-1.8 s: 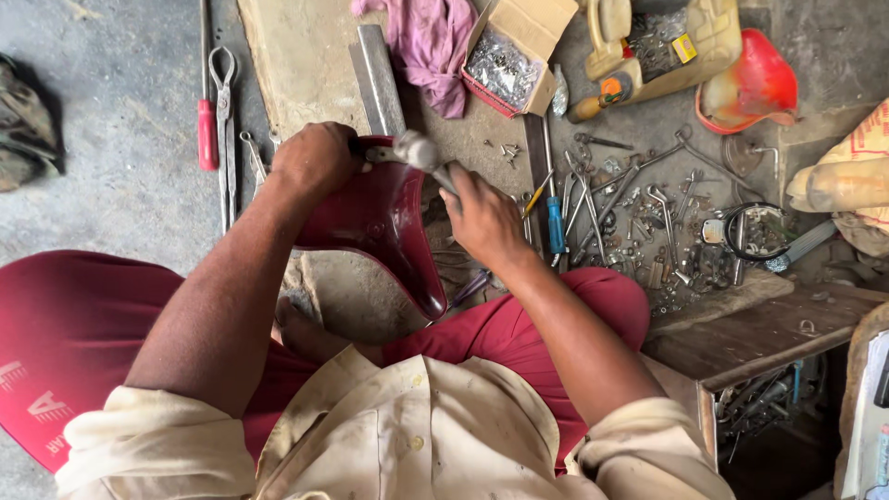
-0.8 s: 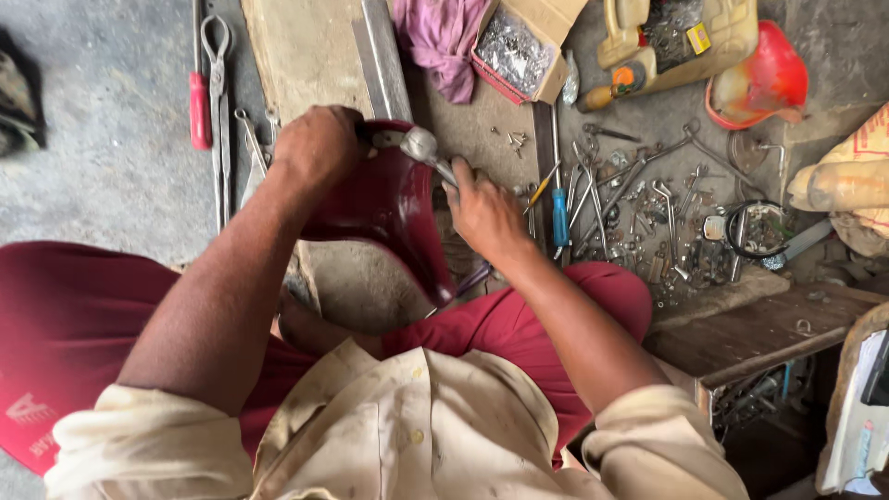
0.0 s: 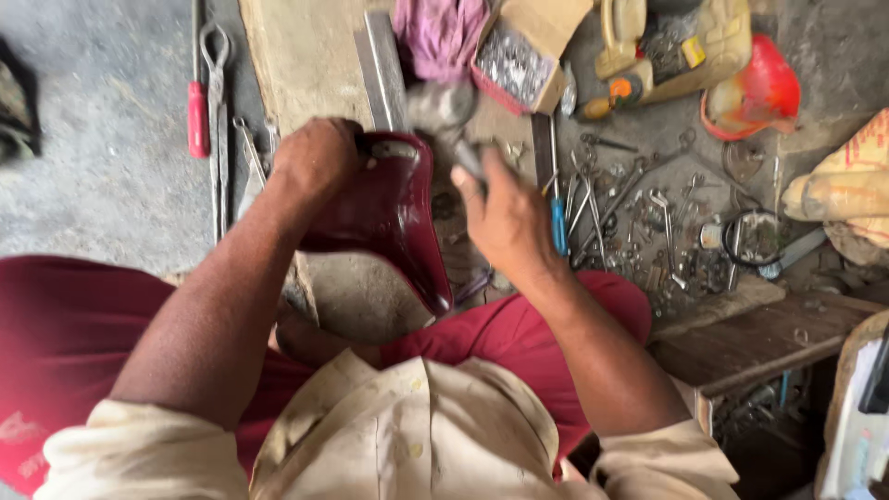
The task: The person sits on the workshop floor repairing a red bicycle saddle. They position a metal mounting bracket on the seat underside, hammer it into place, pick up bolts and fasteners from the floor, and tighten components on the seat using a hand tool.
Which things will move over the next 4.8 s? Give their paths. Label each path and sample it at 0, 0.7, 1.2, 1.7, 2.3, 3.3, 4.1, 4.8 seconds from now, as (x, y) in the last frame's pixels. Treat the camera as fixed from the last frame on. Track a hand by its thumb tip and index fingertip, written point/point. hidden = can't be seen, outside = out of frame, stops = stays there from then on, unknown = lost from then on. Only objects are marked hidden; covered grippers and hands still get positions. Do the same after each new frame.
red bicycle saddle: (381, 210) (379, 214) (378, 217) (388, 235) (421, 228) (433, 172) (373, 180) (379, 175)
steel hammer: (464, 146) (454, 164) (494, 218) hidden hidden (529, 274) (489, 180) (473, 123)
left hand: (371, 159)/(357, 145) (369, 155)/(357, 142) (377, 167)/(362, 147) (358, 170)/(361, 157) (388, 183)/(368, 168) (398, 170)/(373, 159) (361, 142)/(343, 138) (366, 135)/(351, 135)
right hand: (463, 181)/(479, 165) (442, 182)/(459, 163) (479, 205)/(492, 210) (456, 188)/(465, 175) (491, 195)/(487, 189) (478, 223)/(483, 213) (477, 189)/(487, 184) (463, 146)/(478, 139)

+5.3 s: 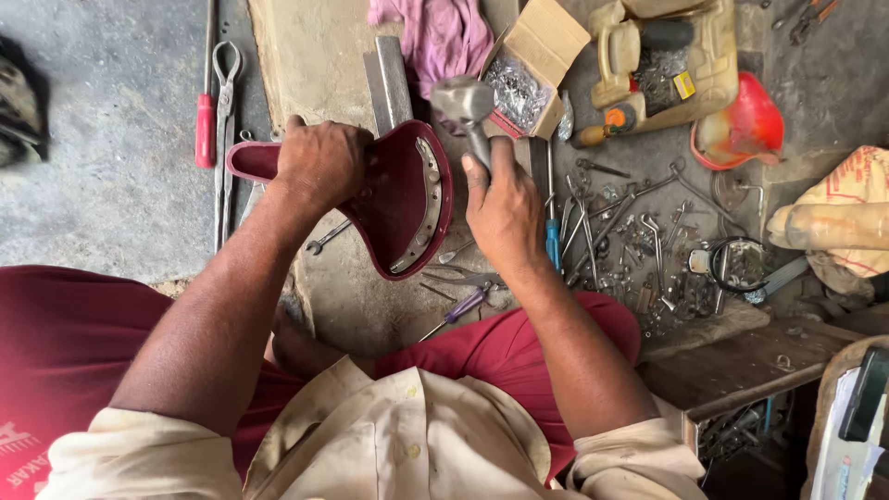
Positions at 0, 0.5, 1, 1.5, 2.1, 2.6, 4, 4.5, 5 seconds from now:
red bicycle saddle: (386, 194) (384, 198) (382, 197) (378, 204) (376, 209) (401, 240) (398, 276) (327, 217) (285, 160)
steel hammer: (479, 146) (477, 148) (496, 207) (474, 167) (494, 229) hidden (495, 214) (475, 250) (389, 301)
left hand: (374, 162)/(357, 155) (374, 169)/(355, 160) (366, 164)/(349, 159) (362, 168)/(346, 165) (364, 172)/(348, 166) (393, 211)/(377, 196) (388, 241)/(363, 209) (305, 161)/(270, 136) (235, 124)/(185, 103)
right hand: (467, 171)/(485, 165) (461, 166)/(482, 159) (483, 195)/(488, 201) (458, 178)/(476, 173) (480, 211)/(480, 230) (470, 187)/(455, 184) (453, 232)/(452, 215) (461, 248)/(479, 235) (396, 311)/(391, 289)

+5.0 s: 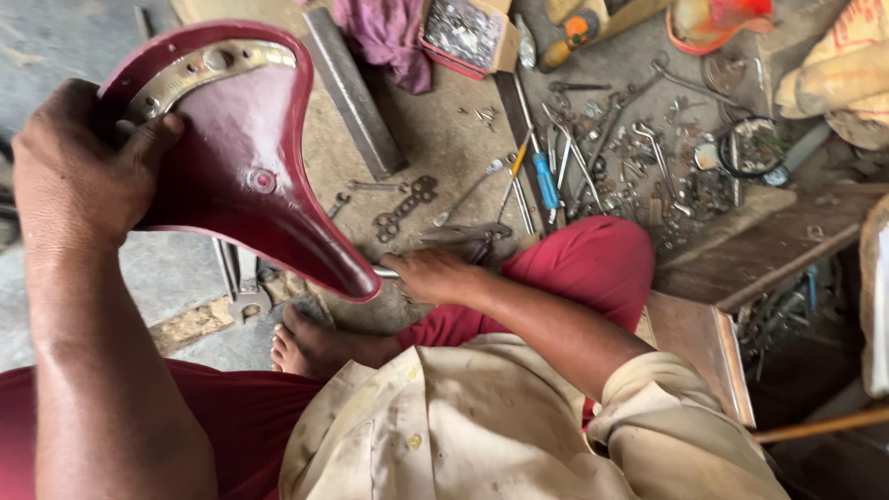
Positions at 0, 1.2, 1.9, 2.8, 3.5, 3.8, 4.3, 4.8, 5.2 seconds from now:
red bicycle saddle: (236, 153) (385, 230) (341, 198) (403, 219) (392, 218) (363, 216) (336, 188) (354, 187) (354, 185)
steel hammer: (393, 274) (414, 269) (414, 269) (414, 269) (414, 269) (414, 269) (414, 269) (414, 269) (400, 272)
long steel nail: hidden hidden hidden (499, 168) (319, 119) (366, 143) (382, 161) stops
left hand: (173, 127)/(120, 120) (358, 190)/(344, 168) (311, 160)/(279, 143) (364, 191)/(347, 144) (329, 119)/(329, 123) (373, 149)/(372, 141) (386, 161)/(384, 151) stops
right hand: (399, 280)/(389, 261) (430, 142)/(442, 133) (424, 165)/(425, 155) (481, 174)/(487, 166) (439, 167)/(440, 148) (421, 178)/(416, 174) (416, 181)/(413, 174) (411, 189)/(405, 180) (425, 251)/(430, 244)

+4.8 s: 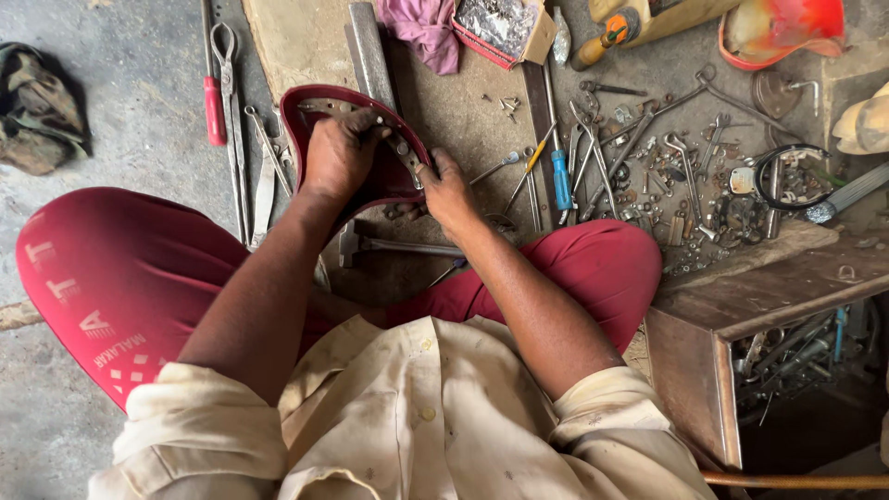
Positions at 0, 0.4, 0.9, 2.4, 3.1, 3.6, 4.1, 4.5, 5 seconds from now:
red bicycle saddle: (358, 150) (357, 146) (355, 142) (352, 140) (365, 133) (365, 133) (380, 170) (355, 207) (346, 231)
steel hammer: (396, 246) (395, 243) (451, 256) (412, 125) (441, 125) (463, 133) (482, 186) (480, 170) (480, 170)
long steel nail: (379, 122) (383, 123) (387, 120) hidden hidden hidden hidden (366, 165) (348, 163)
left hand: (387, 128)/(386, 119) (387, 130)/(388, 116) (387, 126)/(392, 110) (382, 124)/(387, 114) (393, 113)/(402, 97) (392, 117)/(402, 102) (359, 95)/(349, 96) (316, 155)/(326, 128) (324, 195)/(323, 163)
right hand: (415, 161)/(412, 153) (420, 225)/(427, 219) (448, 265)/(445, 247) (426, 158)/(430, 109) (444, 154)/(456, 110) (459, 156)/(473, 127) (461, 172)/(471, 165) (400, 160)/(415, 157) (344, 198)/(359, 194)

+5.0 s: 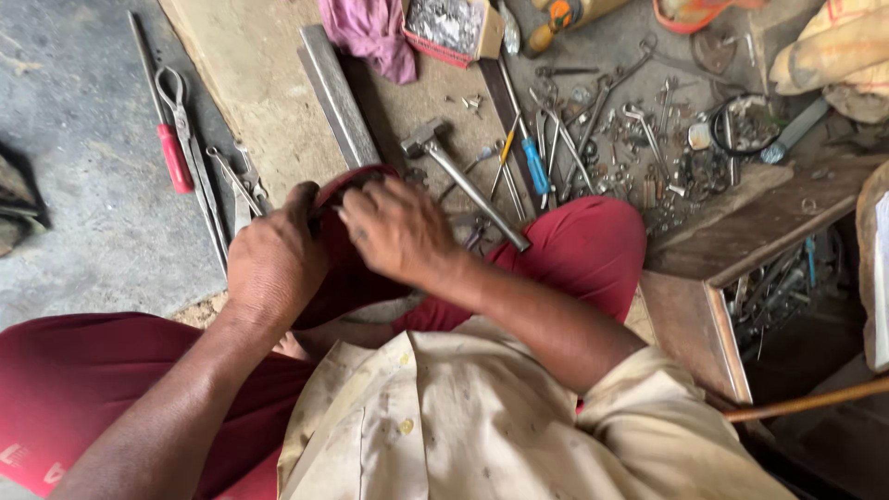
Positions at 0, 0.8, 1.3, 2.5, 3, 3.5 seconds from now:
red bicycle saddle: (347, 257) (324, 218) (317, 223) (304, 219) (299, 219) (296, 216)
metal cutting pliers: (437, 218) (437, 218) (444, 214) (347, 253) (321, 253) (326, 235)
long steel nail: (335, 190) (305, 192) (298, 201) (299, 202) (286, 209) (284, 200)
left hand: (317, 226)/(310, 194) (288, 187)/(280, 159) (273, 197)/(271, 164) (294, 208)/(267, 170) (278, 216)/(254, 175) (239, 204)/(198, 152)
right hand: (341, 225)/(355, 219) (451, 226)/(449, 214) (464, 212)/(453, 196) (354, 280)/(339, 259) (333, 278)/(313, 281) (350, 265)/(357, 259)

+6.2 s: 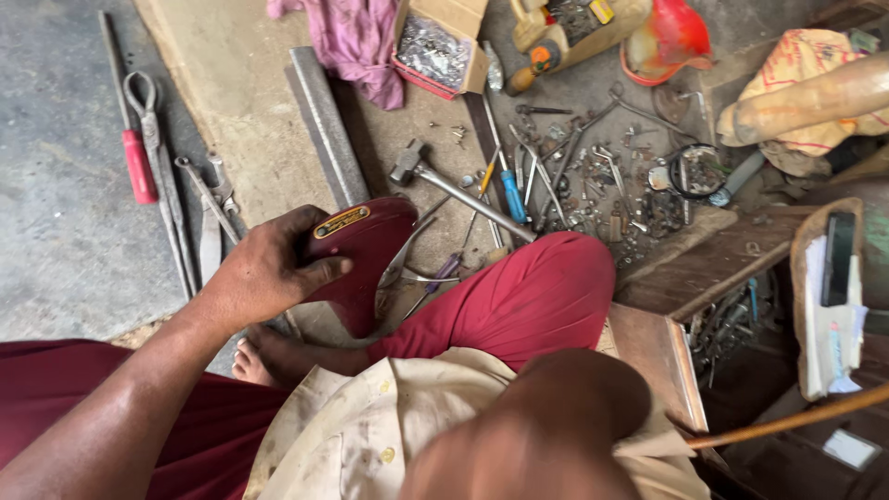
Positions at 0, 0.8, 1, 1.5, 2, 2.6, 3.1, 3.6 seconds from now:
red bicycle saddle: (361, 257) (348, 245) (345, 248) (342, 267) (359, 261) (377, 254) (353, 293) (342, 206)
left hand: (345, 270)/(335, 235) (356, 301)/(322, 235) (358, 299)/(321, 238) (358, 299)/(321, 245) (344, 259)/(351, 237) (353, 285)/(354, 254) (341, 270)/(330, 219) (311, 176)/(269, 165)

